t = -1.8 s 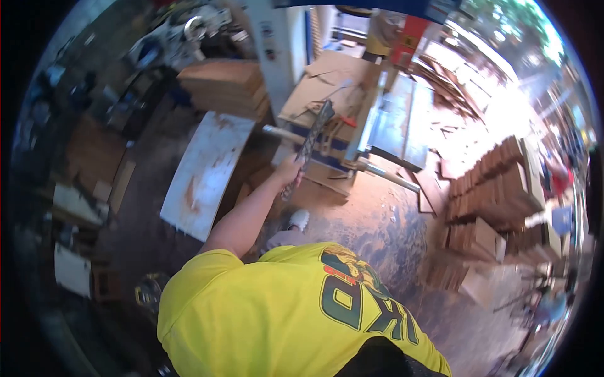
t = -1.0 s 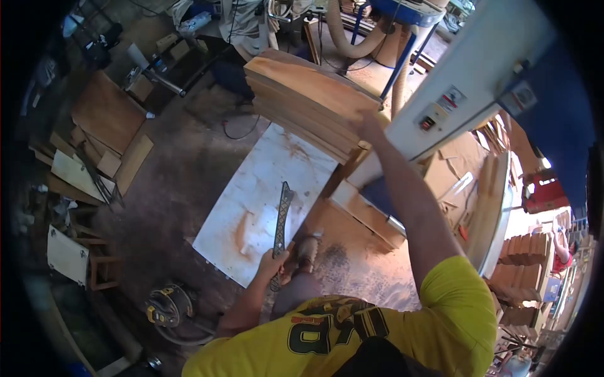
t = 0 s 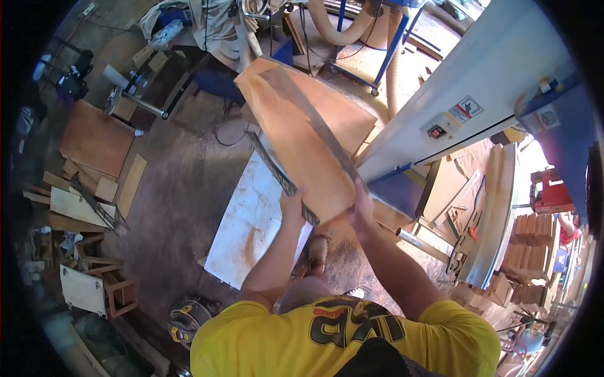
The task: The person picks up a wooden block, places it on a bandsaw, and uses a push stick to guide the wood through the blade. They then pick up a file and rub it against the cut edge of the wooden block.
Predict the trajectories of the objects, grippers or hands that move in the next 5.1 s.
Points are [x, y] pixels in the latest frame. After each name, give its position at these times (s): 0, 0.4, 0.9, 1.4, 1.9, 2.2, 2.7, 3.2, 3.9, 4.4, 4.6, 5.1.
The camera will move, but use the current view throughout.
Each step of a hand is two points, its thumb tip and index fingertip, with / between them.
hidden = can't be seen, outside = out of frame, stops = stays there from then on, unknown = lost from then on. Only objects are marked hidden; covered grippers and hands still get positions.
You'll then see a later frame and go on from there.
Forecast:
black lattice push stick: [281, 178] [303, 230] [337, 261] [457, 335] [484, 332] [486, 327] [500, 296] [465, 325] [502, 275] [498, 255] stops
long wooden block: [300, 139] [325, 215] outside outside outside outside outside outside [493, 355] [498, 343] stops
left hand: [305, 187]/[297, 179] [326, 241]/[327, 234] [344, 304]/[337, 300] [418, 369]/[432, 349] [468, 357]/[474, 344] [478, 340]/[476, 334] [486, 309]/[485, 301] [448, 342]/[446, 334] [501, 289]/[495, 279] [500, 273]/[492, 261] stops
right hand: [355, 180]/[354, 179] [375, 230]/[383, 222] [417, 342]/[431, 323] outside outside [408, 358]/[426, 358] [417, 367]/[439, 363] [425, 367]/[450, 355] [433, 352]/[457, 341] [437, 351]/[463, 339] stops

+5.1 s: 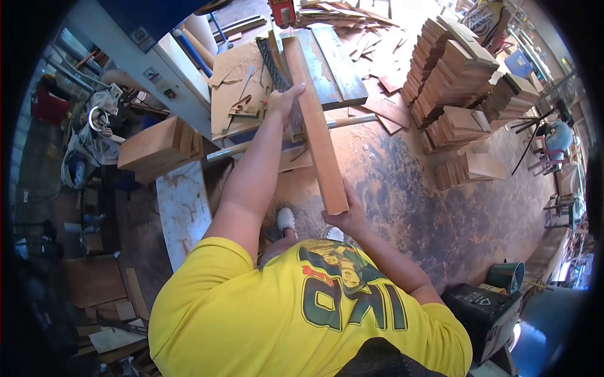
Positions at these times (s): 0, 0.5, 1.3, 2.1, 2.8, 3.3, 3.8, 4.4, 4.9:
long wooden block: [315, 123] [315, 123] [314, 121] [313, 118] [313, 115] [312, 114] [311, 110] [310, 106] [308, 102]
right hand: [325, 213]/[341, 173] [324, 210]/[337, 172] [321, 217]/[334, 170] [331, 213]/[334, 169] [336, 205]/[336, 167] [336, 205]/[335, 166] [332, 204]/[332, 162] [331, 194]/[331, 155] [329, 188]/[327, 151]

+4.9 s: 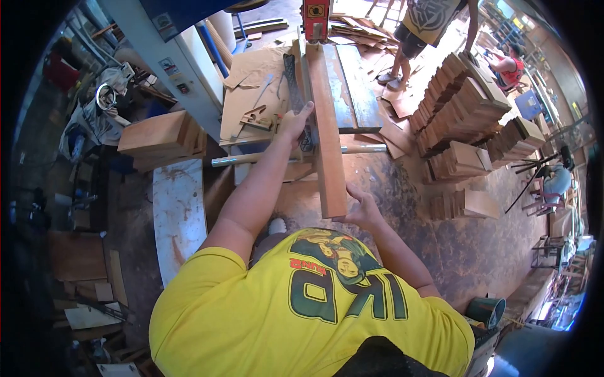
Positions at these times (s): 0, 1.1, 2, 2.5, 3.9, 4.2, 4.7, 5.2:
black lattice push stick: [296, 101] [270, 200] [281, 236] [285, 246] [293, 233] [293, 231] [294, 225] [294, 217]
long wooden block: [327, 127] [325, 123] [324, 126] [323, 127] [325, 116] [324, 114] [323, 112] [324, 109]
left hand: [311, 103]/[305, 112] [265, 229]/[260, 234] [265, 267]/[265, 273] [273, 277]/[274, 280] [281, 271]/[277, 273] [282, 269]/[278, 270] [281, 264]/[277, 268] [281, 259]/[278, 265]
right hand: [334, 219]/[338, 181] [333, 209]/[338, 167] [331, 202]/[338, 160] [331, 199]/[333, 162] [331, 190]/[336, 152] [329, 190]/[336, 149] [330, 181]/[333, 148] [329, 181]/[335, 140]

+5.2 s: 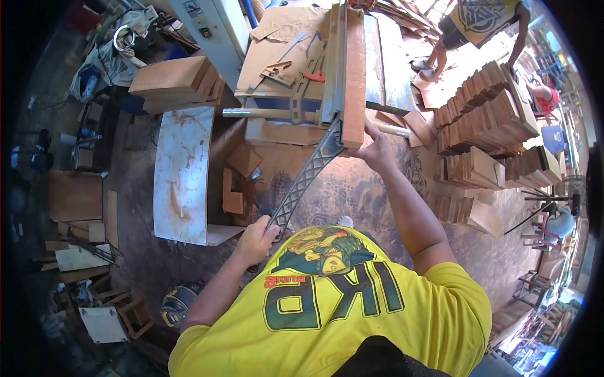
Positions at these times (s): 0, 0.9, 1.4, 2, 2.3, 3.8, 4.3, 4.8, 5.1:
black lattice push stick: [299, 185] [298, 179] [298, 174] [295, 174] [293, 173] [293, 165] [295, 158] [296, 152] [295, 150]
long wooden block: [355, 77] [354, 71] [354, 68] [354, 66] [354, 65] [354, 59] stops
left hand: [277, 227]/[272, 233] [279, 217]/[274, 224] [281, 212]/[276, 220] [279, 205]/[274, 212] [279, 203]/[274, 211] [280, 190]/[277, 199] [280, 184]/[278, 193] [283, 179]/[279, 189] [282, 175]/[279, 185]
right hand: [345, 154]/[360, 112] [346, 144]/[360, 105] [346, 138]/[361, 98] [346, 133]/[359, 94] [347, 132]/[360, 93] [348, 122]/[357, 85] [346, 118]/[356, 83] [350, 112]/[355, 99] [353, 111]/[357, 101]

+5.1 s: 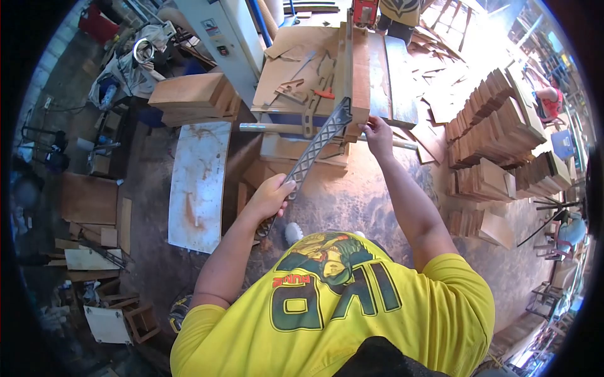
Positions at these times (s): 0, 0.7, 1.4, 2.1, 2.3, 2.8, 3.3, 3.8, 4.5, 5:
black lattice push stick: [306, 160] [306, 157] [307, 153] [307, 147] [307, 146] [306, 143] [308, 139] [311, 137] [313, 128] [312, 126]
long wooden block: [361, 72] [360, 71] [360, 69] [360, 67] [360, 66] [361, 64] [361, 63] [360, 62] stops
left hand: [293, 183]/[291, 192] [295, 178]/[292, 188] [294, 173]/[292, 184] [296, 167]/[293, 178] [296, 165]/[293, 176] [296, 161]/[292, 171] [297, 157]/[294, 168] [302, 157]/[298, 167] [304, 153]/[302, 163] [303, 147]/[301, 157]
right hand: [361, 125]/[364, 116] [362, 122]/[364, 119] [362, 119]/[364, 117] [362, 114]/[364, 113] [362, 113]/[364, 112] [363, 111]/[364, 110] [363, 107]/[364, 106] [364, 105]/[365, 104] [364, 103]/[365, 101] [364, 102]/[365, 99]

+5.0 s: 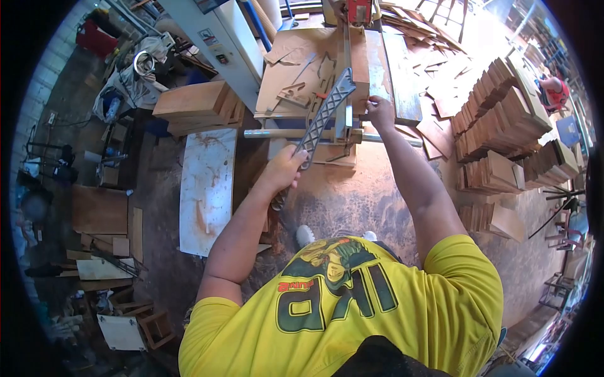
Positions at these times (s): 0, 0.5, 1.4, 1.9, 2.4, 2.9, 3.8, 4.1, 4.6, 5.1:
black lattice push stick: [314, 130] [312, 128] [312, 128] [313, 130] [312, 128] [312, 124] [315, 117] [315, 115] [316, 111] [316, 108]
left hand: [306, 152]/[305, 162] [304, 146]/[305, 154] [303, 143]/[301, 154] [305, 143]/[305, 152] [306, 140]/[308, 147] [307, 137]/[305, 145] [309, 130]/[308, 141] [310, 128]/[308, 138] [310, 124]/[310, 134] [311, 120]/[311, 130]
right hand: [366, 102]/[367, 99] [366, 98]/[366, 96] [320, 100]/[314, 107] [319, 98]/[313, 107] [320, 95]/[313, 104] [319, 93]/[313, 100] [321, 90]/[317, 97] [321, 88]/[317, 96] [321, 85]/[317, 92] [322, 81]/[318, 89]

